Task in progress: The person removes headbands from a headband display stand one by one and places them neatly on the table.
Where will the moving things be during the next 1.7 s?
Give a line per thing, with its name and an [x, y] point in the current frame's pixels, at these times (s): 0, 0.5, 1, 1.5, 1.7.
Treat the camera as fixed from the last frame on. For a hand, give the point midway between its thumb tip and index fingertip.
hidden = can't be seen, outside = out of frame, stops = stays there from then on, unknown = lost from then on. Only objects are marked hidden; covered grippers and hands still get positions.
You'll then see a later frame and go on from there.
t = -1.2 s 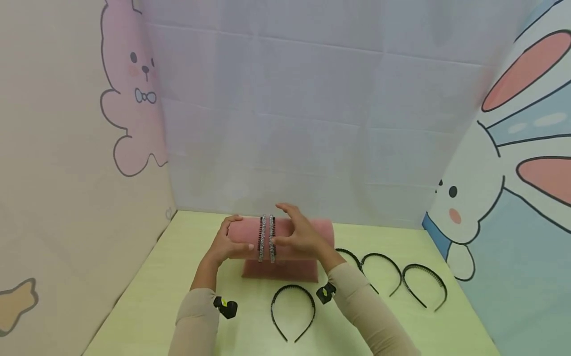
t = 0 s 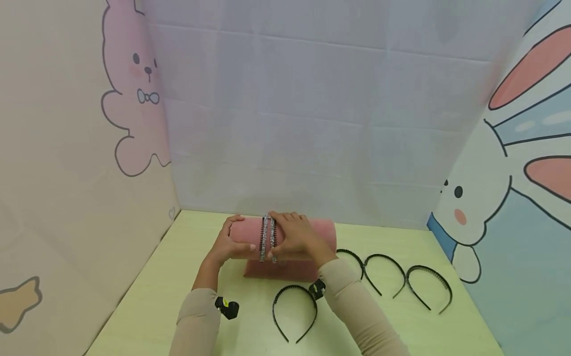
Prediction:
black headband with silver rhinestones: [273, 237] [277, 237] [285, 237] [289, 238] [292, 239]
right hand: [267, 232] [271, 232] [277, 233] [282, 233] [284, 234]

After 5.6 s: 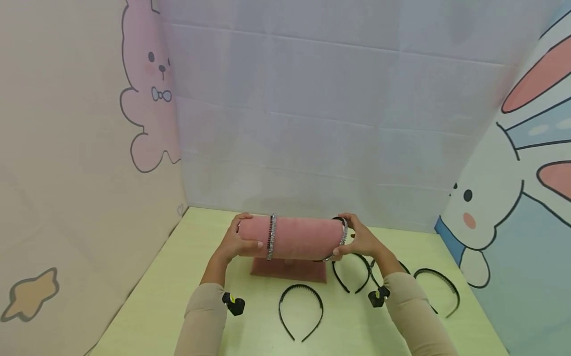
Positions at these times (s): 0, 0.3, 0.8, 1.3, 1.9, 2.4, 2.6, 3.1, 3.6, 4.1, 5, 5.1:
black headband with silver rhinestones: [343, 237] [347, 239] [353, 243] [356, 249] [356, 259] [355, 271] [353, 276] [348, 287] [347, 301] [345, 307] [346, 312] [346, 312]
right hand: [336, 232] [340, 234] [346, 239] [354, 243] [357, 252] [355, 259] [350, 263] [344, 274] [343, 285] [342, 292] stops

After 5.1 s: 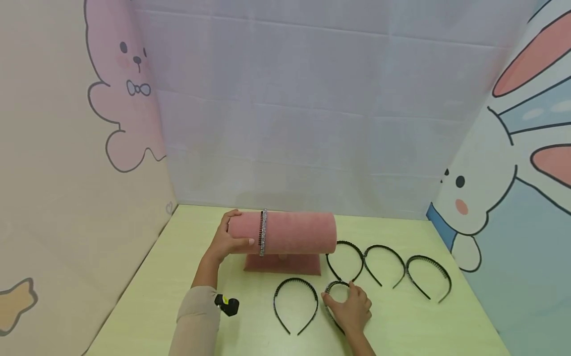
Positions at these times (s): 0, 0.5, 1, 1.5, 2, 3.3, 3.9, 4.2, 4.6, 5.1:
right hand: [335, 288] [334, 290] [334, 289] [338, 289] [341, 287] [329, 253] [319, 237] [313, 234] [302, 231] [293, 223]

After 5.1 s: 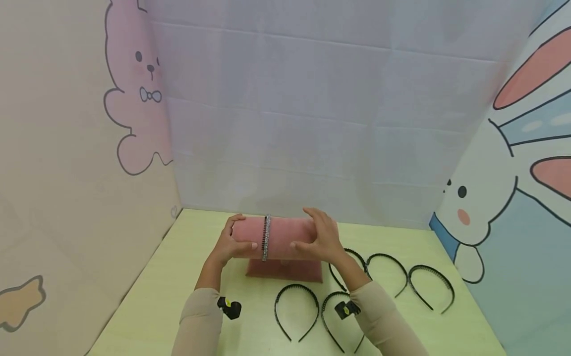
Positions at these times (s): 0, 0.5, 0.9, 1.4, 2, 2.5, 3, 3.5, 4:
black headband with silver rhinestones: [266, 238] [266, 238] [266, 238] [266, 238] [266, 236] [266, 236] [273, 237] [283, 236] [287, 236]
right hand: [297, 227] [283, 224] [273, 222] [263, 224] [262, 230] [262, 230] [267, 231] [278, 230] [281, 232]

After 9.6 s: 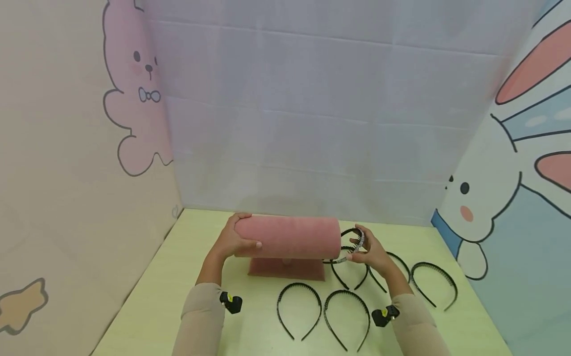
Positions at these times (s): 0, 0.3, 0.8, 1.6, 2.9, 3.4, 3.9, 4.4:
black headband with silver rhinestones: [352, 246] [352, 252] [355, 263] [357, 280] [377, 293] [384, 303] [390, 311] [394, 319]
right hand: [351, 240] [353, 245] [356, 257] [358, 275] [376, 290] [385, 295] [390, 297] [393, 302]

